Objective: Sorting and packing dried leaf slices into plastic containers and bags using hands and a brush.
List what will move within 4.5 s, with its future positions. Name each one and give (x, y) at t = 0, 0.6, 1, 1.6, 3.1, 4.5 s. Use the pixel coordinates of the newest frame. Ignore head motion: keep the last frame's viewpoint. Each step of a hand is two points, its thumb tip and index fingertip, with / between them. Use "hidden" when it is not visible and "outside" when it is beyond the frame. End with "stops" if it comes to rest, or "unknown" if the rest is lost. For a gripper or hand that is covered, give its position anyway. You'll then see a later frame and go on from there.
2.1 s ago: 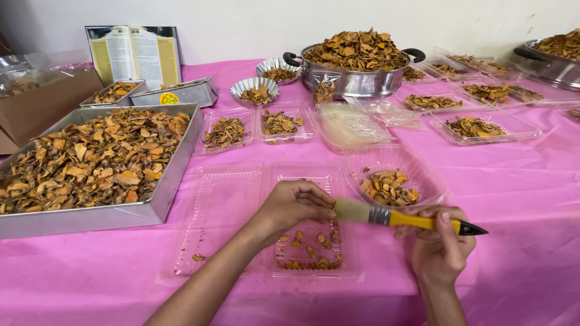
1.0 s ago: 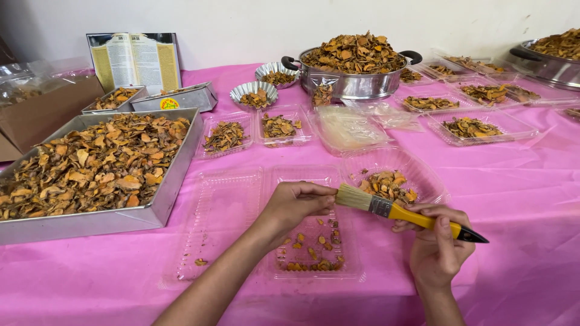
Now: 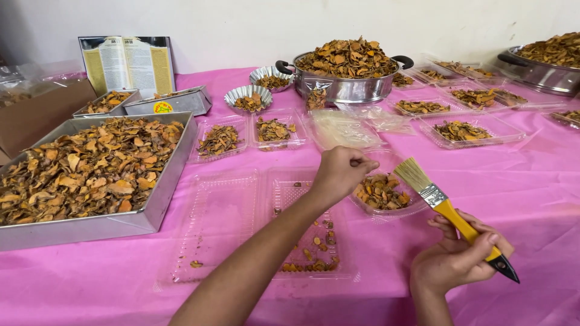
yellow-handled paintbrush: (453, 216) (440, 220) (420, 225) (410, 230) (385, 237) (391, 228)
small dried orange slice: hidden hidden (293, 240) hidden (316, 225) (324, 217)
left hand: (379, 166)/(375, 165) (276, 243)/(289, 252) (289, 236)/(292, 244) (286, 229)/(295, 242) (319, 224)/(321, 219) (323, 221)/(326, 216)
right hand: (493, 235)/(480, 231) (483, 232)/(468, 233) (464, 227)/(445, 226) (451, 224)/(436, 230) (414, 224)/(400, 229) (421, 221)/(410, 221)

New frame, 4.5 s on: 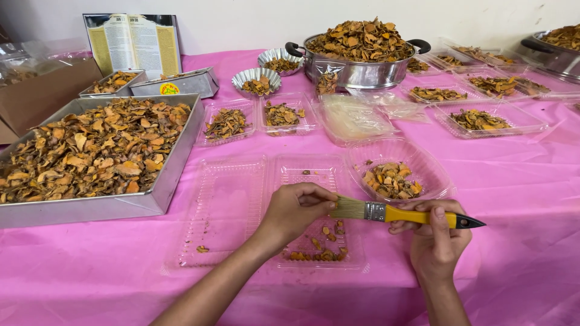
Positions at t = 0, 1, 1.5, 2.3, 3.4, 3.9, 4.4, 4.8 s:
yellow-handled paintbrush: (403, 216) (406, 212) (402, 215) (397, 224) (425, 212) (420, 214) (417, 213) (419, 218)
small dried orange slice: (335, 203) (333, 201) (330, 200) (328, 191) hidden hidden hidden hidden
left hand: (334, 206)/(337, 202) (330, 209)/(330, 198) (326, 205)/(328, 197) (327, 193)/(326, 186) (318, 255)/(330, 245) (309, 267)/(341, 256) (285, 258)/(309, 255) (298, 248)/(306, 252)
right hand: (436, 210)/(424, 209) (442, 207)/(428, 207) (436, 206)/(422, 208) (428, 211)/(414, 216) (465, 208)/(450, 214) (458, 209)/(445, 213) (453, 207)/(442, 211) (454, 213)/(442, 218)

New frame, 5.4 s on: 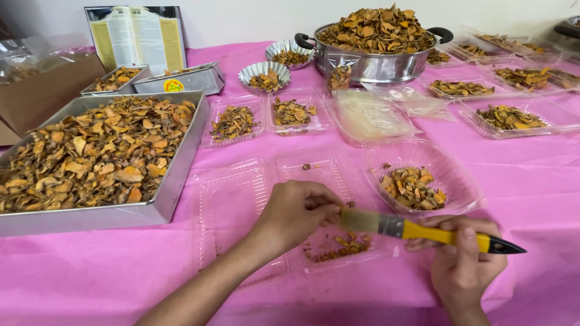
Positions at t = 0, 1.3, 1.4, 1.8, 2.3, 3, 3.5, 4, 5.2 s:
yellow-handled paintbrush: (426, 233) (416, 232) (416, 239) (417, 234) (419, 235) (421, 230) (423, 230) (417, 234) (476, 220)
small dried orange slice: (341, 211) (336, 198) (337, 203) (337, 197) (337, 201) (339, 200) (338, 200) (341, 199) hidden
left hand: (335, 208)/(343, 206) (331, 202)/(342, 198) (332, 200)/(340, 198) (331, 201)/(342, 197) (335, 200)/(342, 196) (334, 204)/(344, 196) (335, 203)/(341, 197) (335, 203)/(343, 196) (293, 218)/(293, 225)
right hand: (462, 229)/(449, 226) (451, 234)/(438, 228) (451, 236)/(436, 233) (453, 238)/(440, 230) (456, 238)/(444, 232) (460, 233)/(446, 225) (463, 232)/(446, 226) (452, 232)/(436, 227) (532, 235)/(510, 231)

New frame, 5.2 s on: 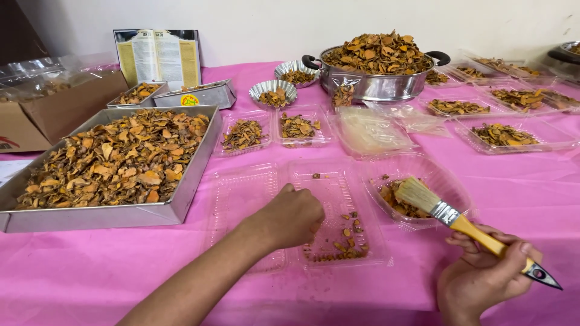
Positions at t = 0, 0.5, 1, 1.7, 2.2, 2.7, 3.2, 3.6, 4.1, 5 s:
yellow-handled paintbrush: (471, 230) (425, 232) (413, 242) (421, 233) (424, 231) (425, 232) (496, 231) (489, 233) (483, 235) (431, 245)
left hand: (298, 225)/(298, 230) (345, 218)/(346, 211) (343, 209)/(344, 204) (341, 208)/(345, 205) (342, 215)/(349, 210) (347, 217)/(347, 211) (409, 166)/(413, 163) (350, 249)/(358, 235) (355, 259)/(362, 258) (352, 215)/(358, 212)
right hand: (523, 245)/(503, 241) (468, 234)/(450, 229) (448, 234)/(433, 235) (458, 229)/(442, 228) (460, 228)/(446, 227) (461, 230)/(446, 230) (549, 258)/(528, 252) (542, 255)/(518, 248) (536, 251)/(515, 248) (469, 237)/(455, 240)

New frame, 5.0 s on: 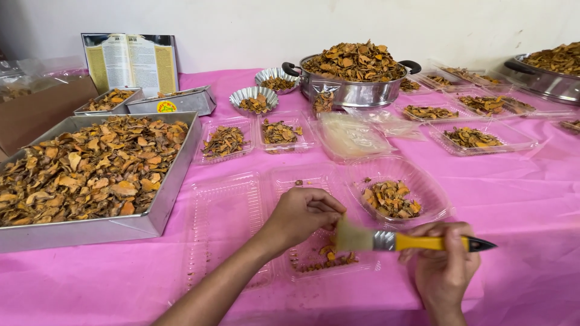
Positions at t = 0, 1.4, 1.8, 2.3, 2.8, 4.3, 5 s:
yellow-handled paintbrush: (413, 242) (417, 233) (425, 227) (429, 227) (415, 235) (466, 226) (428, 237)
small dried orange slice: hidden hidden hidden (318, 258) (333, 230) hidden hidden
left hand: (338, 217)/(343, 214) (339, 214)/(343, 208) (334, 214)/(337, 205) (314, 268)/(317, 262) (319, 242)/(329, 245) (389, 153)/(382, 139) (336, 248)/(335, 255)
right hand: (448, 232)/(435, 236) (460, 226)/(444, 228) (463, 223)/(450, 224) (468, 222)/(454, 229) (455, 226)/(440, 228) (513, 244)/(492, 241) (473, 234)/(455, 236)

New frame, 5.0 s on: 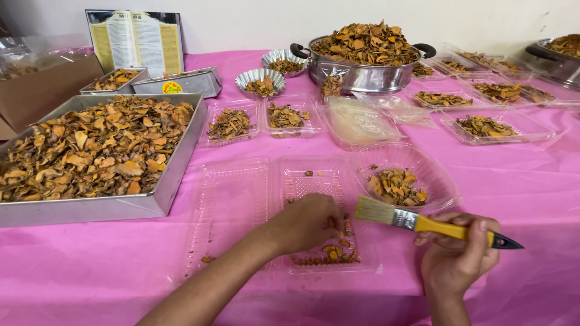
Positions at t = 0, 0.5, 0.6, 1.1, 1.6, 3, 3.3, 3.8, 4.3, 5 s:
yellow-handled paintbrush: (433, 226) (417, 231) (419, 225) (420, 221) (420, 224) (470, 210) (474, 211) (462, 213) (457, 215) (420, 224)
small dried orange slice: (343, 237) (342, 212) (343, 211) (344, 207) (346, 207) hidden hidden hidden hidden hidden
small dried orange slice: hidden hidden hidden hidden hidden (338, 247) (338, 247) (338, 247) (336, 249) (340, 204)
left hand: (339, 234)/(337, 241) (338, 214)/(342, 207) (340, 215)/(343, 207) (344, 213)/(345, 202) (342, 214)/(345, 208) (360, 160)/(366, 153) (401, 171)/(405, 163) (331, 248)/(361, 254) (329, 252)/(338, 259) (337, 207)/(344, 210)
right hand: (480, 224)/(461, 226) (453, 221)/(440, 225) (461, 218)/(444, 218) (462, 217)/(445, 217) (463, 218)/(445, 216) (516, 228)/(497, 224) (521, 229)/(496, 226) (510, 225)/(491, 222) (506, 223)/(485, 224) (460, 219)/(445, 219)

